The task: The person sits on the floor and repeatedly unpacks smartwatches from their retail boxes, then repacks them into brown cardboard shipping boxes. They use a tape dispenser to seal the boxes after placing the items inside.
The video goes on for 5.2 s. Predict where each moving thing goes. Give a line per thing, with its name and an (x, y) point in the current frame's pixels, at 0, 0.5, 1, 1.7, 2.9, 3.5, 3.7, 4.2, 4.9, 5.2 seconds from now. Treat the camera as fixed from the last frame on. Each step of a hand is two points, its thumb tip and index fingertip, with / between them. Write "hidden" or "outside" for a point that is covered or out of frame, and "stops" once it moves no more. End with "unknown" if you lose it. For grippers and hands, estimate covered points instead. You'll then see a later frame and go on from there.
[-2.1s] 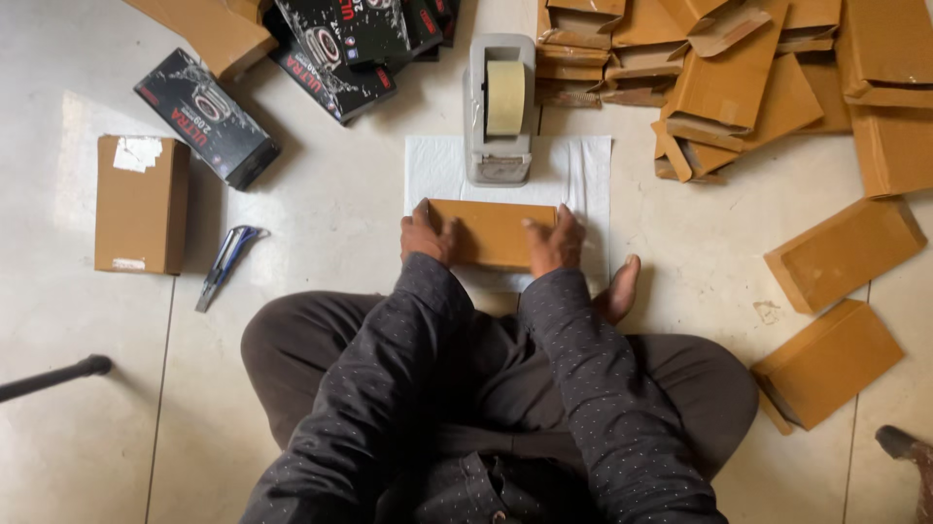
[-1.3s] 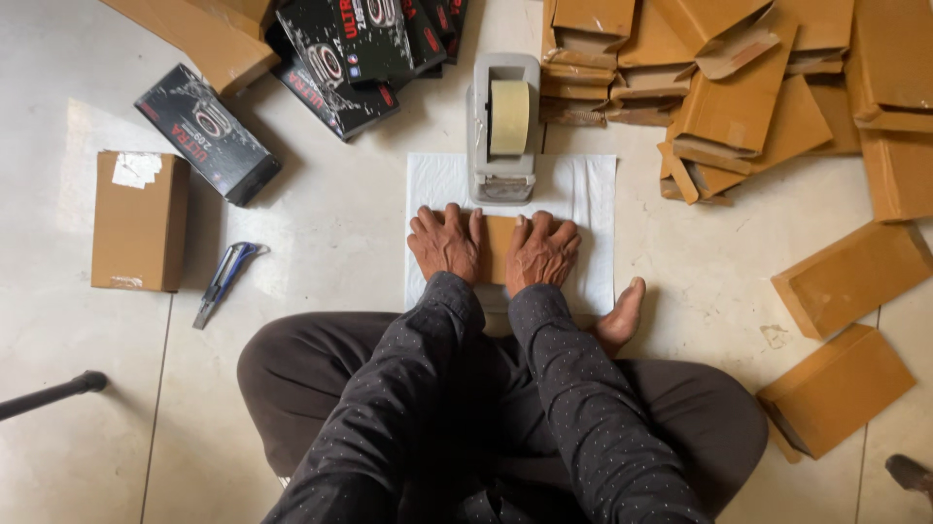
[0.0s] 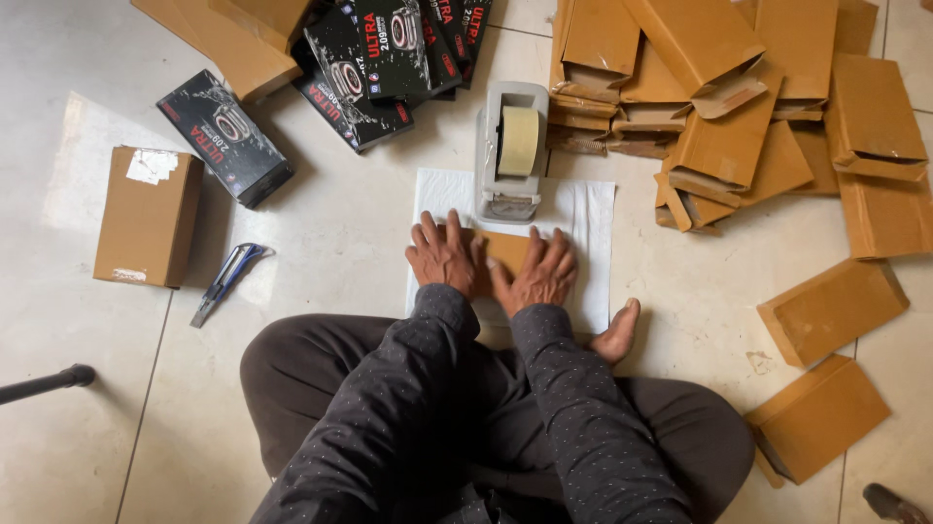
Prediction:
taped brown cardboard box: (496, 261) (490, 254) (490, 254) (491, 258) (496, 260) (423, 262) (264, 142) outside (194, 47) (194, 47)
left hand: (479, 235)/(453, 212) (447, 277)/(476, 217) (454, 255)/(460, 210) (484, 240)/(443, 216) (451, 226)/(426, 208) (344, 283)/(362, 285) (235, 213)/(255, 216) (129, 35)/(161, 55) (466, 268)/(467, 270) (423, 216)/(429, 218)
right hand: (493, 263)/(533, 225) (524, 293)/(506, 227) (515, 253)/(526, 224) (499, 240)/(552, 229) (536, 238)/(563, 252) (576, 268)/(562, 264) (545, 291)/(537, 288) (521, 297)/(528, 293) (517, 290)/(521, 289) (573, 284)/(570, 278)

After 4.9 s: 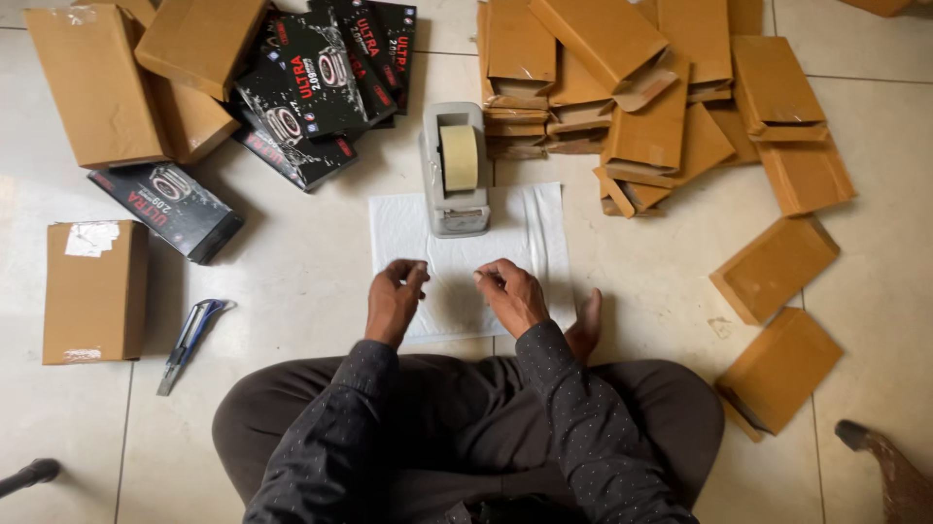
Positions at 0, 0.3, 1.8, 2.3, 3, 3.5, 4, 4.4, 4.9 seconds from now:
black ULTRA watch box lid: hidden hidden (475, 256) (445, 266) (442, 275) (448, 272) (439, 259) (419, 256) (400, 261)
smartwatch body: hidden hidden hidden hidden hidden hidden hidden (421, 216) (422, 239)
left hand: (424, 262)/(427, 265) (378, 220)/(385, 222) (485, 280)/(442, 262) (448, 264)/(437, 262) (455, 267)/(446, 280) (462, 264)/(441, 263) (446, 253)/(421, 248) (424, 245)/(430, 249) (420, 245)/(374, 252)
right hand: (478, 276)/(482, 275) (527, 260)/(525, 256) (479, 278)/(496, 267) (462, 297)/(459, 251) (466, 288)/(458, 261) (473, 270)/(472, 265) (468, 278)/(461, 251) (476, 278)/(457, 268) (481, 278)/(483, 251)

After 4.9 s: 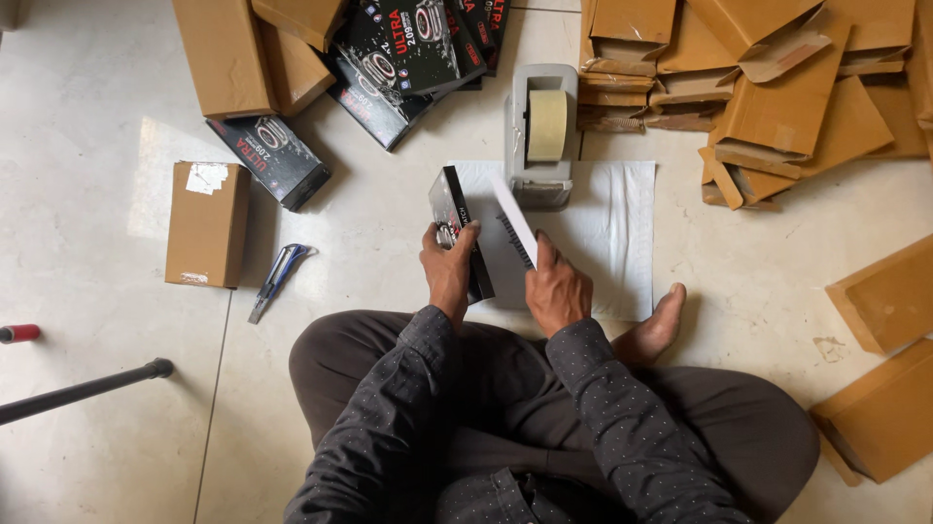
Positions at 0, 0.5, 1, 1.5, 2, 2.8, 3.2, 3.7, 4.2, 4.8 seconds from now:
black ULTRA watch box lid: (458, 236) (436, 239) (434, 237) (406, 239) (412, 263) stops
white plastic watch tray: (519, 230) (504, 232) (526, 209) (529, 202) (418, 196) (343, 164) (344, 166) (476, 230) (526, 281) (528, 272)
smartwatch body: (484, 214) (484, 236) (484, 236) (484, 236) (484, 236) (484, 236) (487, 248) (611, 237) (616, 222) (607, 231)
long black ribbed watch strap: (515, 242) (523, 268) (523, 268) (523, 268) (523, 268) hidden hidden hidden hidden hidden
left hand: (475, 223)/(433, 224) (458, 228)/(410, 233) (466, 243)/(406, 227) (435, 209)/(376, 201) (394, 183)/(392, 189) (303, 168)/(309, 159) (310, 171)/(317, 167) (444, 200)/(459, 197) (504, 253)/(514, 257) (507, 250)/(520, 252)
right hand: (538, 263)/(544, 234) (540, 258)/(540, 230) (558, 245)/(560, 218) (562, 241)/(563, 214) (559, 238)/(553, 228) (483, 252)/(485, 231) (472, 262)/(473, 235) (609, 225)/(602, 219) (661, 195)/(617, 198) (656, 193)/(608, 206)

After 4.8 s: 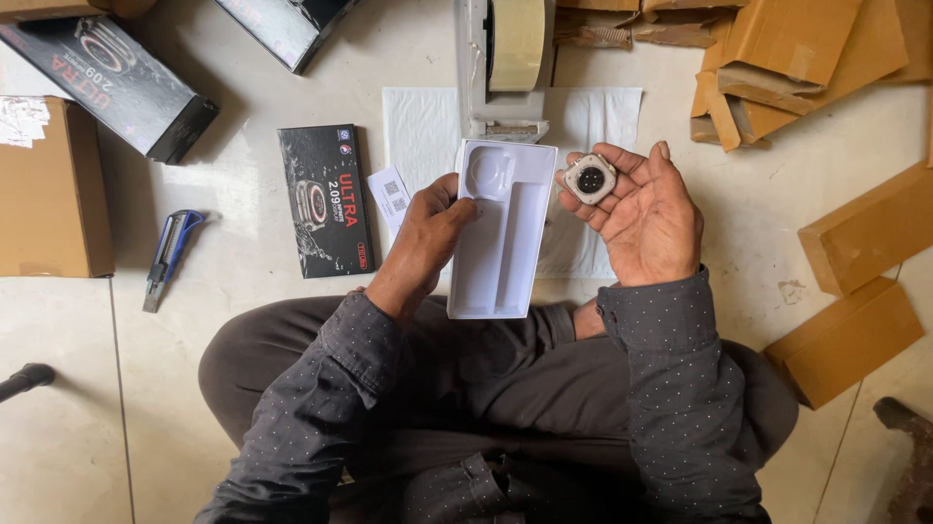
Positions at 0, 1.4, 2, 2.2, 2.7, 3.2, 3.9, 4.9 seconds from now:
smartwatch body: (590, 179) (605, 198) (606, 197) (634, 203) (604, 214) (587, 189) (597, 204) (602, 220)
right hand: (671, 146)/(601, 152) (664, 150)/(574, 181) (669, 148)/(595, 179) (665, 143)/(631, 203) (640, 146)/(590, 188) (600, 190)/(581, 166) (633, 157)/(585, 191) (576, 203)/(605, 183)

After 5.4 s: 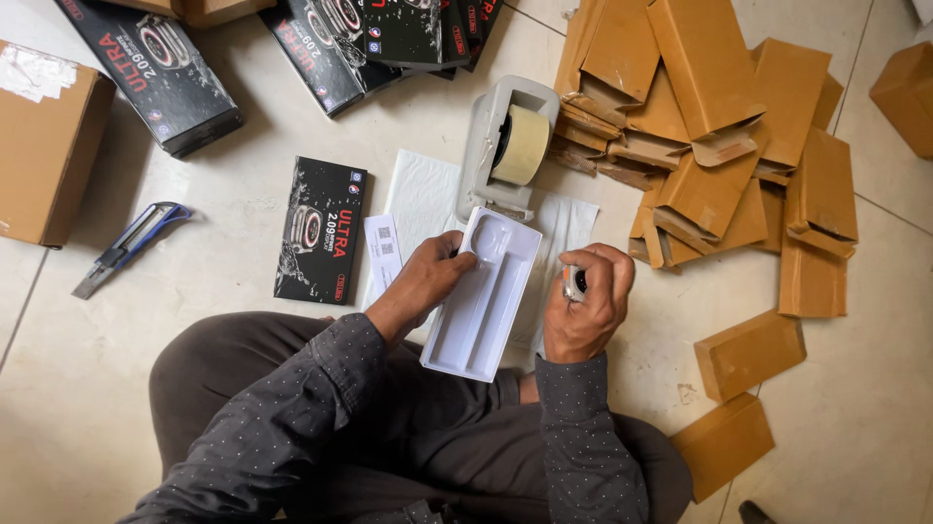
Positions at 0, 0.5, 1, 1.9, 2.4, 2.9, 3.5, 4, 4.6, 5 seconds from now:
white plastic watch tray: (481, 294) (480, 293) (484, 291) (485, 293) (482, 300) (477, 333) (480, 324) (486, 302) (491, 308) (468, 251)
smartwatch body: (574, 282) (563, 289) (560, 284) (560, 290) (588, 256) (532, 271) (516, 263) (516, 244) (522, 246) (474, 182)
left hand: (470, 260)/(477, 263) (473, 257)/(479, 265) (476, 253)/(482, 262) (477, 256)/(482, 260) (478, 256)/(484, 256) (491, 285)/(505, 265) (490, 282)/(511, 257) (484, 269)/(503, 237) (490, 280)/(510, 241) (469, 210)/(469, 194)
right hand: (572, 270)/(570, 260) (583, 261)/(543, 265) (516, 282)/(564, 245) (537, 267)/(590, 235) (587, 268)/(581, 228) (524, 281)/(526, 255) (526, 284)/(511, 263) (517, 271)/(555, 228) (535, 258)/(571, 220) (602, 244)/(614, 218)

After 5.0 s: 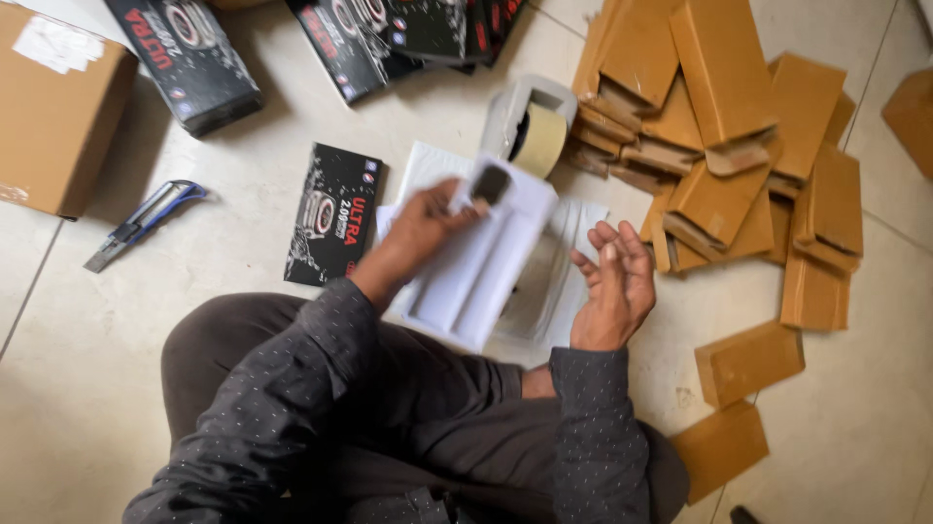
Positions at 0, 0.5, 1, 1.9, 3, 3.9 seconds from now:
white plastic watch tray: (478, 252) (418, 181) (424, 186) (418, 185) (449, 211) (427, 186)
smartwatch body: (490, 185) (387, 120) (392, 125) (385, 124) (430, 150) (394, 125)
long black ribbed watch strap: hidden (479, 296) (479, 296) (484, 276) (471, 222) (450, 192)
short black buckle watch strap: hidden hidden hidden (482, 306) (482, 306) (515, 270)
left hand: (484, 212)/(483, 197) (390, 135)/(394, 143) (395, 141)/(398, 149) (386, 138)/(388, 147) (431, 162)/(432, 168) (396, 140)/(398, 144)
right hand: (609, 255)/(621, 232) (528, 275)/(533, 274) (519, 281)/(523, 279) (488, 294)/(498, 287) (514, 272)/(525, 291) (523, 261)/(516, 260)

